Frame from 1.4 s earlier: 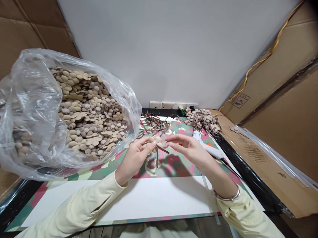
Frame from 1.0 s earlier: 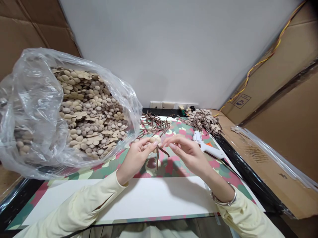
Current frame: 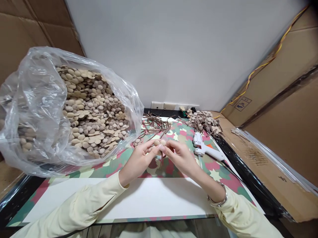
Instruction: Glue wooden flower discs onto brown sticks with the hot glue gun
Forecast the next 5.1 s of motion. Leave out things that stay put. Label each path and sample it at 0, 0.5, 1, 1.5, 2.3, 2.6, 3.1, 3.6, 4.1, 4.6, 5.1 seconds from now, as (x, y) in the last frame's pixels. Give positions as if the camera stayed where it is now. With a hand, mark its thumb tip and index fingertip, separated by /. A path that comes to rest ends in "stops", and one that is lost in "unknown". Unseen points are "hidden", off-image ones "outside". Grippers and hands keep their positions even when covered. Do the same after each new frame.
beige flower disc with brown stems: (160, 143) (159, 145) (159, 142) (155, 141) (184, 125) hidden hidden hidden hidden hidden hidden
white hot glue gun: (202, 147) (202, 147) (202, 147) (202, 147) (202, 147) (202, 147) (202, 147) (202, 147) (200, 146) (232, 126) (186, 152)
beige flower disc: hidden hidden hidden hidden hidden hidden hidden hidden hidden (116, 115) (150, 142)
left hand: (162, 147)/(166, 150) (160, 143)/(159, 157) (161, 144)/(165, 144) (154, 137)/(160, 140) (154, 138)/(156, 131) (148, 134)/(152, 136) (95, 117)/(95, 121) (87, 131)/(92, 127) (87, 126)/(94, 127) (112, 115)/(113, 117) (151, 139)/(150, 138)
right hand: (161, 147)/(164, 155) (162, 147)/(163, 158) (158, 154)/(160, 156) (161, 147)/(160, 154) (189, 123)/(185, 123) (216, 99)/(214, 99) unknown

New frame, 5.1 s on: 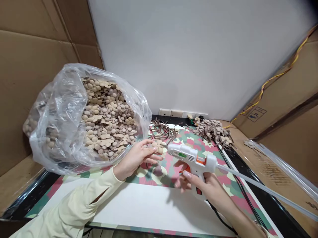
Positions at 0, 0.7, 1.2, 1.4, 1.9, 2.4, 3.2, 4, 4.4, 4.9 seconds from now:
white hot glue gun: (194, 162) (191, 162) (196, 159) (193, 161) (201, 156) (196, 160) (191, 165) stops
beige flower disc: (158, 149) (165, 160) (171, 168) (168, 170) (168, 160) (169, 167) (161, 149) stops
left hand: (159, 146)/(157, 145) (173, 164)/(175, 171) (174, 176)/(175, 166) (174, 178)/(174, 170) (170, 158)/(170, 161) (180, 169)/(176, 172) (161, 145)/(163, 150) (161, 146)/(162, 153) (160, 146)/(162, 150) (160, 146)/(162, 149)
right hand: (186, 171)/(176, 171) (182, 171)/(174, 172) (186, 168)/(178, 165) (184, 170)/(178, 173) (186, 167)/(183, 164) (179, 173)/(179, 170) (182, 176)/(184, 182) (182, 175)/(183, 180) (181, 176)/(183, 182) (182, 178)/(186, 188)

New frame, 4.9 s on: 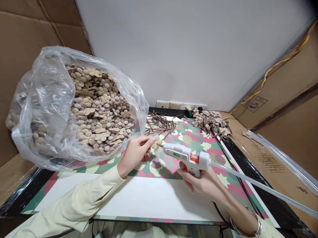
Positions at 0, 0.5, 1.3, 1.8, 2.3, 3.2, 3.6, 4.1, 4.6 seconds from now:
white hot glue gun: (188, 158) (189, 158) (191, 157) (191, 157) (191, 157) (204, 149) (202, 143) (207, 144) (207, 144)
beige flower disc: (158, 142) (156, 141) (155, 143) (155, 144) (155, 143) (151, 135) (142, 128) (146, 132) (163, 153)
left hand: (157, 139)/(159, 142) (157, 137)/(160, 140) (158, 139)/(159, 148) (157, 138)/(160, 142) (157, 137)/(156, 148) (151, 131)/(154, 137) (141, 125)/(145, 131) (145, 129)/(149, 135) (163, 146)/(168, 157)
right hand: (180, 170)/(184, 179) (180, 171)/(191, 185) (182, 169)/(183, 174) (181, 169)/(183, 175) (183, 169)/(187, 178) (206, 155)/(208, 154) (207, 152)/(208, 143) (165, 138)/(165, 138) (165, 139)/(166, 139)

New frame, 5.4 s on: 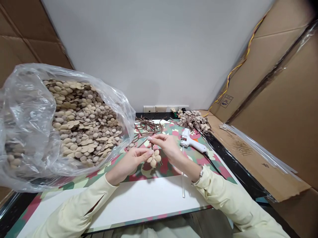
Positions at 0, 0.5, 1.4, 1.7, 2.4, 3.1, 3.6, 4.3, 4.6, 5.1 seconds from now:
beige flower disc: (155, 158) (155, 158) (154, 158) (153, 157) (153, 158) (144, 146) (148, 148) stops
folded brown stick: (153, 147) (153, 147) (154, 162) (154, 168) (152, 170) (164, 152) (156, 163) (154, 158) (153, 160) (155, 161)
left hand: (155, 152)/(156, 164) (154, 152)/(154, 165) (153, 152)/(158, 161) (153, 150)/(157, 160) (153, 153)/(157, 161) (144, 143)/(148, 144) (147, 150)/(151, 146) (148, 149)/(150, 147) stops
right hand: (151, 139)/(150, 142) (149, 138)/(151, 145) (150, 147)/(149, 150) (149, 148)/(147, 151) (150, 148)/(149, 149) (159, 141)/(159, 137) (152, 152)/(159, 145) (154, 153)/(161, 147) (153, 151)/(161, 145) (154, 151)/(153, 152)

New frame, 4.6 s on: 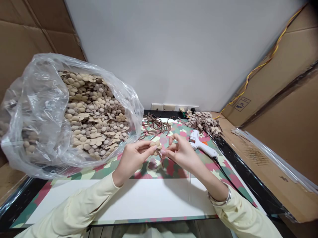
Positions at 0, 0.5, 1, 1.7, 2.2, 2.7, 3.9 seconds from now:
beige flower disc: (157, 147) (156, 149) (155, 146) (156, 146) (161, 138) (152, 147) hidden
folded brown stick: (161, 159) (163, 161) (164, 157) (162, 156) (170, 150) (157, 157) hidden
left hand: (157, 148)/(158, 146) (157, 147)/(158, 146) (154, 143)/(155, 141) (156, 146)/(158, 144) (152, 141)/(155, 142) (153, 143)/(153, 142) (146, 137)/(149, 136)
right hand: (162, 151)/(170, 145) (163, 151)/(161, 152) (161, 153)/(160, 157) (163, 149)/(161, 151) (167, 145)/(164, 144) (165, 147)/(165, 149) unknown

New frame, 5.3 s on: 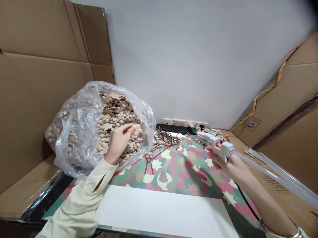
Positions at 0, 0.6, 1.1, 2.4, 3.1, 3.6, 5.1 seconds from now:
white hot glue gun: (217, 146) (192, 163) (200, 158) (191, 166) stops
beige flower disc: (137, 130) (161, 152) (169, 160) (162, 153) (161, 154) (162, 154) (162, 150)
left hand: (136, 127)/(136, 127) (160, 151)/(162, 152) (168, 157)/(168, 159) (163, 149)/(164, 152) (163, 150)/(164, 155) (164, 150)/(165, 154) (162, 147)/(164, 151)
right hand: (210, 154)/(211, 158) (187, 171)/(187, 176) (191, 164)/(186, 164) (185, 176)/(187, 183) (184, 174)/(191, 189) (184, 175)/(193, 190) (188, 177)/(193, 188)

